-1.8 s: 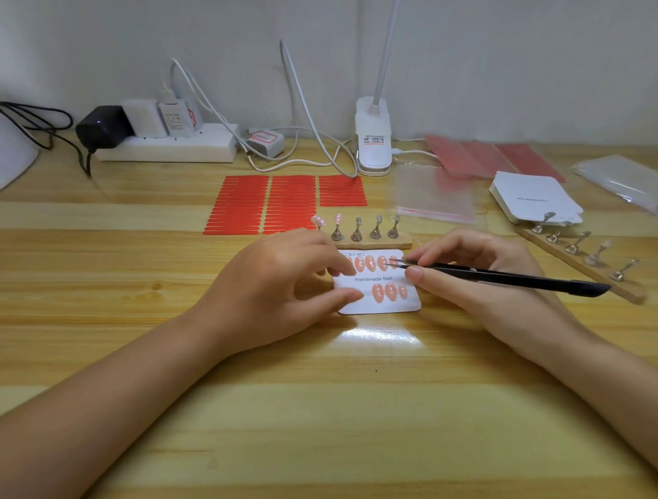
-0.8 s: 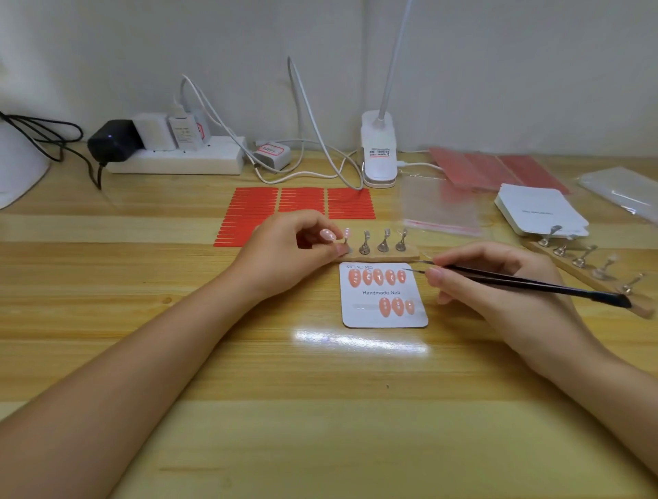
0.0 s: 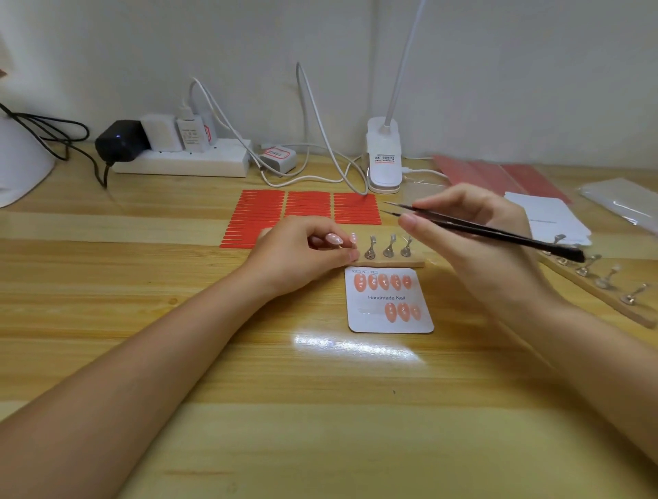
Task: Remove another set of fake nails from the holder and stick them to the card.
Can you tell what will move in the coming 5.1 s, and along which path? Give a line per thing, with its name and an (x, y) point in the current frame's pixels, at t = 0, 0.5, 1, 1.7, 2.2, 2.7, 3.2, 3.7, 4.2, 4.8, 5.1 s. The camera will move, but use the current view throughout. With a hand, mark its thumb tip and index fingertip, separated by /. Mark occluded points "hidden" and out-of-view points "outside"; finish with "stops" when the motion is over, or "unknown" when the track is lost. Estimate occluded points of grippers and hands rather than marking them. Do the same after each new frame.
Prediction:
black tweezers: (483, 231) (446, 258) (444, 260) (445, 250) (448, 242) (453, 240) (449, 262) (447, 259) (442, 258) (441, 254) (440, 252)
right hand: (400, 218)/(406, 207) (369, 252)/(374, 242) (369, 251)/(373, 245) (369, 246)/(374, 242) (374, 233)/(382, 234) (380, 226)/(386, 231) (369, 252)/(377, 246) (371, 245)/(380, 242) (369, 241)/(374, 243) stops

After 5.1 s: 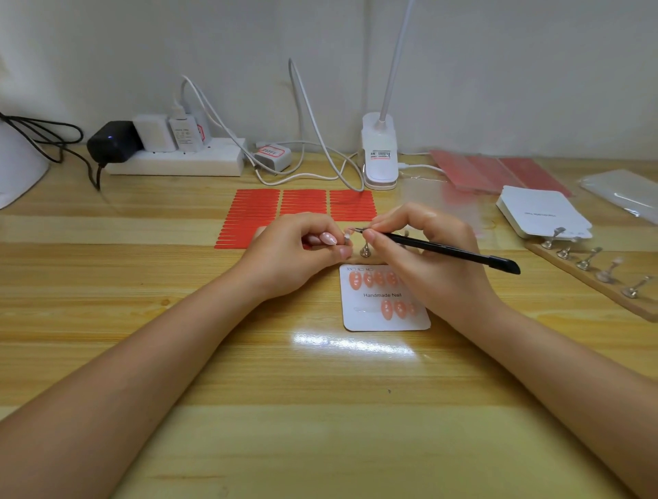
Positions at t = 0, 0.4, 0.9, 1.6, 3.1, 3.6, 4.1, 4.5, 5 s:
black tweezers: (436, 248) (449, 238) (457, 236) (465, 244) hidden hidden (536, 324) (471, 332) (456, 333)
pink fake nail with white dots: (349, 231) (362, 217) (368, 215) (369, 213) hidden hidden (376, 315) stops
left hand: (354, 248)/(349, 250) (355, 247)/(352, 245) (371, 232)/(362, 193) (365, 325)/(363, 302) stops
right hand: (364, 235)/(368, 238) (379, 217)/(381, 223) (384, 215)/(388, 221) (387, 217)/(393, 220) unknown

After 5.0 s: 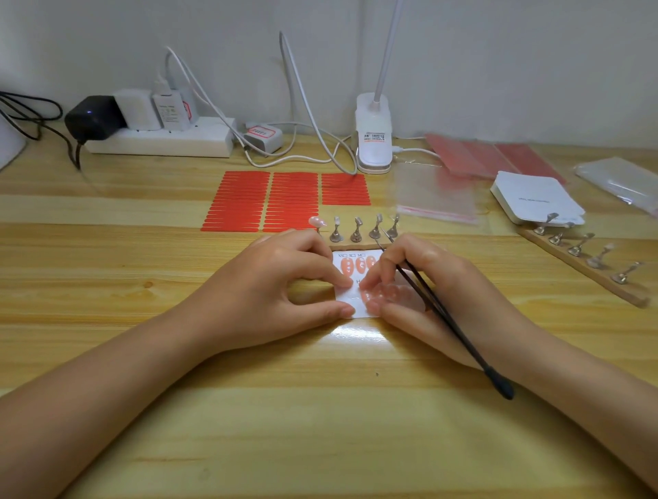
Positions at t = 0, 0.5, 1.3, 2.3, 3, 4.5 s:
black tweezers: (445, 316) (443, 317) (529, 294) (488, 287) (486, 279) (486, 285)
left hand: (356, 309)/(353, 287) (357, 310)/(355, 290) (358, 309)/(356, 288) (357, 308)/(356, 286) (360, 315)/(357, 286) (344, 258)/(335, 257)
right hand: (363, 300)/(385, 283) (364, 296)/(384, 277) (446, 217)/(394, 254) (397, 277)/(422, 292) (397, 265)/(429, 287) (394, 272)/(427, 295)

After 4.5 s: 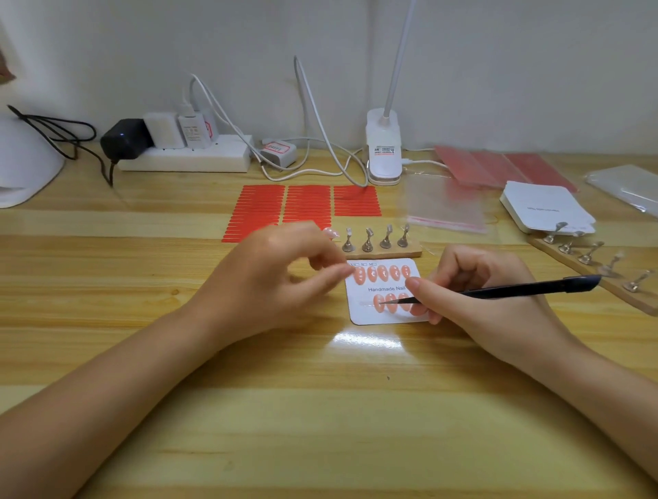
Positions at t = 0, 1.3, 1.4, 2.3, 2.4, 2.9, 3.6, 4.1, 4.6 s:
black tweezers: (491, 292) (511, 257) (512, 233) (419, 269) (417, 271) (415, 260) (419, 237) (420, 218) (422, 225)
left hand: (355, 267)/(347, 266) (346, 244)/(339, 240) (344, 245)/(337, 241) (342, 246)/(334, 242) stops
right hand: (403, 281)/(435, 303) (412, 244)/(409, 221) (422, 222)/(414, 204) (348, 254)/(349, 248) (349, 254)/(348, 248) (346, 248)/(349, 242) (349, 237)/(348, 234) (354, 216)/(356, 215) (351, 221)/(353, 223)

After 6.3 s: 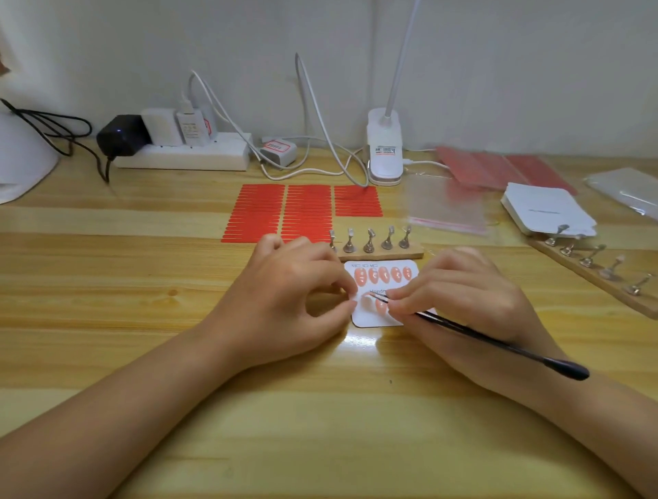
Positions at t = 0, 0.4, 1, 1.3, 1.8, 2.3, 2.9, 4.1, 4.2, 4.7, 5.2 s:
black tweezers: hidden (472, 351) (506, 351) (520, 322) (430, 348) (427, 332) (455, 303) (498, 299) (555, 287) (555, 273) (545, 285)
large pink fake nail with white dots: hidden (368, 305) (373, 312) (373, 312) (371, 314) (376, 307) (386, 279) (379, 283) (371, 287) (370, 302) (374, 308)
left hand: (360, 302)/(357, 300) (367, 309)/(360, 304) (372, 315)/(360, 304) (371, 315)/(361, 303) (370, 314)/(362, 301) (372, 315)/(362, 303) (386, 296)/(372, 289) (393, 300)/(381, 283) (386, 305)/(376, 289) (380, 312)/(368, 306) (398, 332)/(370, 304)

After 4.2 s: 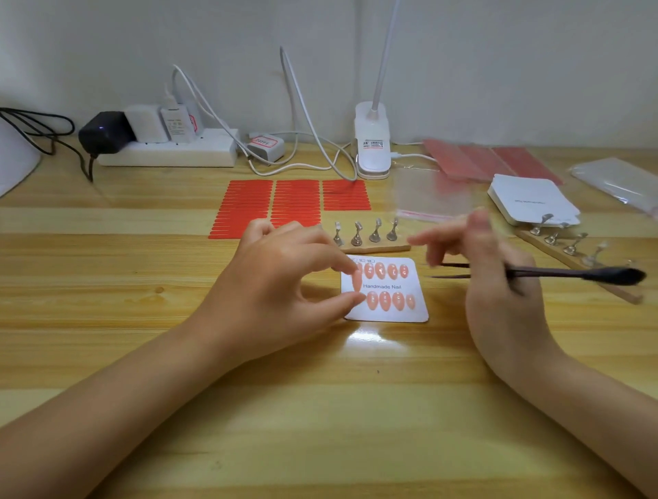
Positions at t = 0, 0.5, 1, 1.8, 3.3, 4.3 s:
black tweezers: (535, 273) (535, 260) (524, 271) (486, 329) (442, 255) (455, 253)
white nail display card: (383, 288) (381, 287) (379, 288) (376, 284) (392, 318) (389, 319)
large pink fake nail with white dots: (357, 279) (356, 294) (361, 299) (353, 300) stops
left hand: (371, 295)/(362, 280) (367, 304)/(355, 298) (384, 322)/(357, 296) (361, 317)/(362, 284) (343, 291)/(370, 279) (333, 281)/(347, 282)
right hand: (473, 212)/(410, 246) (514, 188)/(419, 240) (482, 203)/(400, 227) (390, 306)/(385, 301) (376, 275)/(399, 270) (398, 271)/(412, 253)

